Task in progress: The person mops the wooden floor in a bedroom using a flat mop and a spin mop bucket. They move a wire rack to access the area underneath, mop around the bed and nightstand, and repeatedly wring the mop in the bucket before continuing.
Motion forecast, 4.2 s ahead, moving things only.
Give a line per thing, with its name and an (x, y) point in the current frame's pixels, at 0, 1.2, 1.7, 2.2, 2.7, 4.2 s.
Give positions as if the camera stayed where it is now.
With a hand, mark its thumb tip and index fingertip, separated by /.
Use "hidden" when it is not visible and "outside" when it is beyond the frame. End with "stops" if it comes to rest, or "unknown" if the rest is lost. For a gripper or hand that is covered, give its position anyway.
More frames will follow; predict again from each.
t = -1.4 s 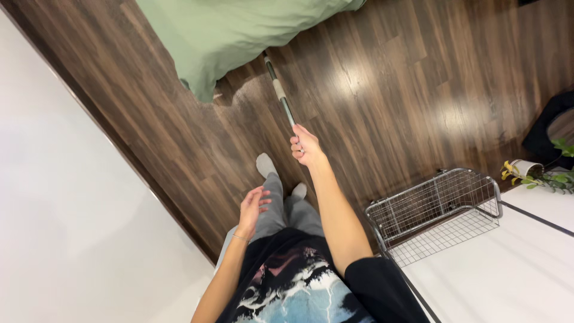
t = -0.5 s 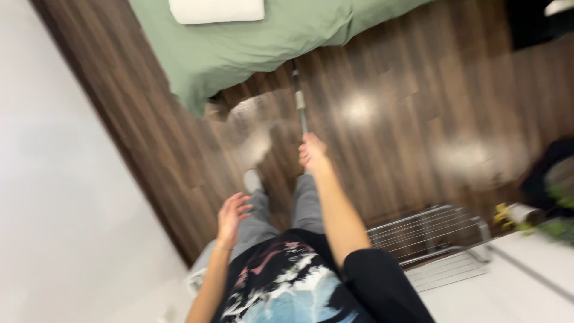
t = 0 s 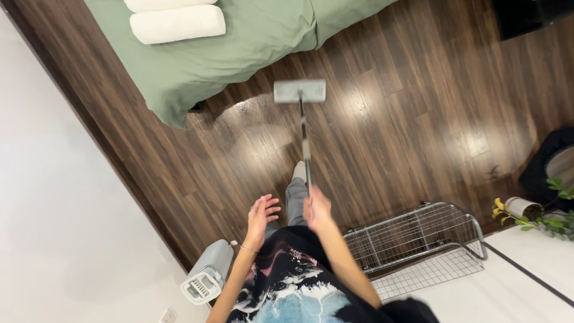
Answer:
flat mop with metal handle: (305, 144) (286, 94) (307, 90) (307, 122) (381, 63) (415, 55)
left hand: (262, 199)/(271, 196) (215, 159)/(223, 158) (232, 149)/(240, 148) (236, 137)/(243, 136) (289, 143)/(291, 143) (353, 112)/(354, 114)
right hand: (312, 188)/(311, 187) (282, 139)/(280, 146) (298, 122)/(289, 133) (284, 165)/(290, 166) (374, 102)/(376, 103) (400, 102)/(404, 102)

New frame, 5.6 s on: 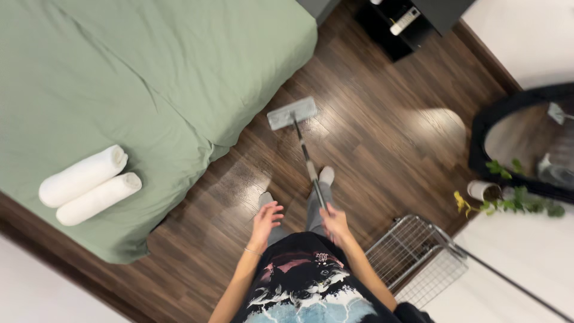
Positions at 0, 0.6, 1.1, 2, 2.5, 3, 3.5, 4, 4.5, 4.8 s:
flat mop with metal handle: (308, 161) (365, 120) (352, 76) (351, 79) (377, 109) (418, 67) (445, 78) (430, 90) (409, 13) (407, 8)
left hand: (272, 207)/(277, 203) (329, 191)/(329, 188) (369, 165)/(366, 161) (314, 158)/(317, 156) (330, 150)/(333, 149) (352, 158)/(349, 156) (419, 135)/(416, 134) (398, 133)/(397, 129) (399, 110)/(397, 109) (408, 102)/(406, 101)
right hand: (319, 207)/(323, 200) (394, 168)/(391, 160) (367, 117)/(365, 112) (353, 111)/(352, 111) (382, 144)/(380, 157) (425, 104)/(428, 116) (458, 116)/(462, 128) (456, 129)/(450, 125) (437, 45)/(432, 41) (438, 43)/(432, 41)

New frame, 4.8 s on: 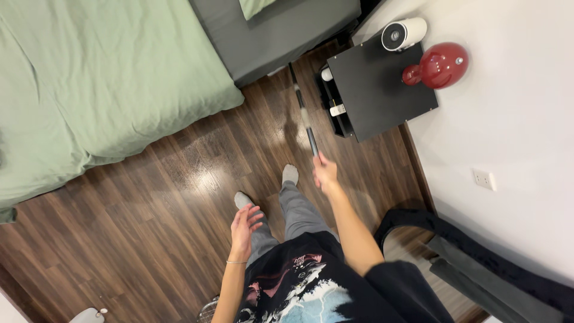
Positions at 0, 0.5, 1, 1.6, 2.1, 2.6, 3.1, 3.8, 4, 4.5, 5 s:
flat mop with metal handle: (303, 113) (313, 98) (296, 140) (286, 129) (247, 155) (236, 177) (194, 181) (95, 213) (104, 210) (120, 199) (119, 198)
left hand: (244, 210)/(251, 205) (244, 210)/(250, 205) (256, 210)/(262, 205) (262, 210)/(267, 204) (255, 220)/(259, 214) (234, 233)/(239, 227) (207, 233)/(214, 227) (118, 254)/(126, 246) (111, 251)/(122, 250) (103, 185)/(109, 179) (123, 163)/(126, 165)
right hand: (315, 158)/(318, 152) (318, 134)/(322, 129) (313, 188)/(317, 179) (310, 171)/(310, 163) (284, 184)/(285, 176) (283, 205)/(283, 193) (236, 198)/(242, 186) (125, 238)/(132, 223) (132, 231)/(142, 223) (107, 199)/(124, 187) (110, 194)/(120, 191)

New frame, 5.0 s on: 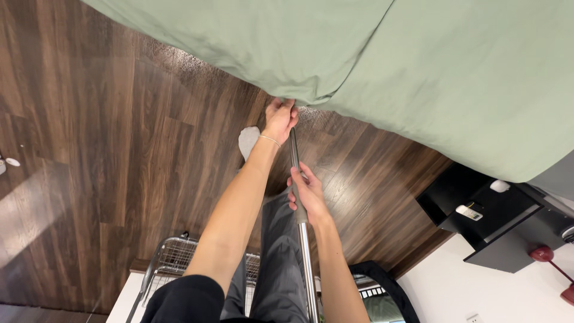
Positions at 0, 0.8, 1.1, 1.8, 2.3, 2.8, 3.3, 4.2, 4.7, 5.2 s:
flat mop with metal handle: (298, 184) (286, 188) (274, 176) (264, 257) outside outside outside outside outside outside
left hand: (292, 95)/(291, 98) (250, 80)/(247, 67) (235, 154)/(238, 143) (237, 284)/(239, 266) outside outside outside outside outside outside
right hand: (292, 169)/(292, 161) (278, 226)/(297, 204) (273, 213)/(285, 190) (281, 298)/(280, 278) outside outside unknown

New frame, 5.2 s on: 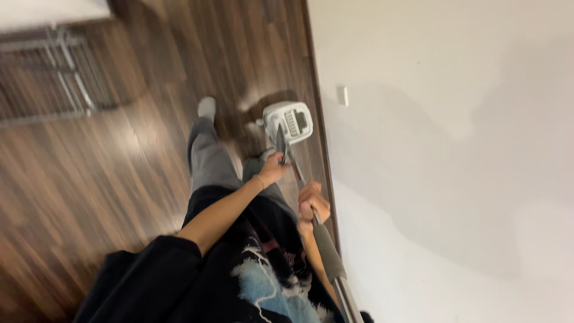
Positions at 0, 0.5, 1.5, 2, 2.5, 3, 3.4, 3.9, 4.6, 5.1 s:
flat mop with metal handle: (309, 202) (342, 189) (339, 175) (337, 174) (324, 182) (352, 173) (351, 172) (338, 167) stops
left hand: (290, 164)/(282, 153) (280, 176)/(280, 171) (260, 190)/(263, 192) (264, 180)/(265, 173) (257, 168)/(258, 162) (250, 171)/(252, 165) (245, 174)/(247, 168) (243, 177)/(246, 170) (236, 173)/(239, 166) (233, 171)/(236, 165)
right hand: (303, 200)/(300, 207) (331, 173)/(328, 185) (367, 168)/(358, 185) (358, 162)/(350, 178) (329, 167)/(328, 184) (389, 159)/(381, 177) (388, 156)/(381, 174) (360, 151)/(353, 165) (367, 151)/(361, 164) (361, 153)/(353, 169)

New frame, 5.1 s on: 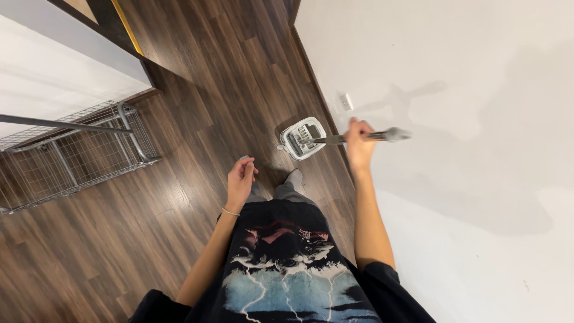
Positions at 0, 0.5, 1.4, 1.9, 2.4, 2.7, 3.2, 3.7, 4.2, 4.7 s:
flat mop with metal handle: (339, 139) (360, 128) (350, 133) (402, 131) (416, 123) (425, 117) (432, 109) (398, 120) (355, 131) (354, 133)
left hand: (250, 165)/(253, 160) (246, 166)/(248, 162) (248, 165)/(250, 161) (266, 162)/(269, 158) (279, 164)/(281, 160) (276, 167)/(278, 162) (284, 168)/(285, 164) (286, 168)/(287, 163) (272, 169)/(274, 164) (260, 174)/(262, 169)
right hand: (353, 120)/(350, 136) (393, 97)/(391, 120) (366, 113)/(361, 131) (458, 99)/(445, 127) (483, 90)/(471, 120) (495, 80)/(486, 110) (504, 67)/(496, 95) (434, 88)/(428, 109) (360, 116)/(361, 132) (358, 118)/(358, 134)

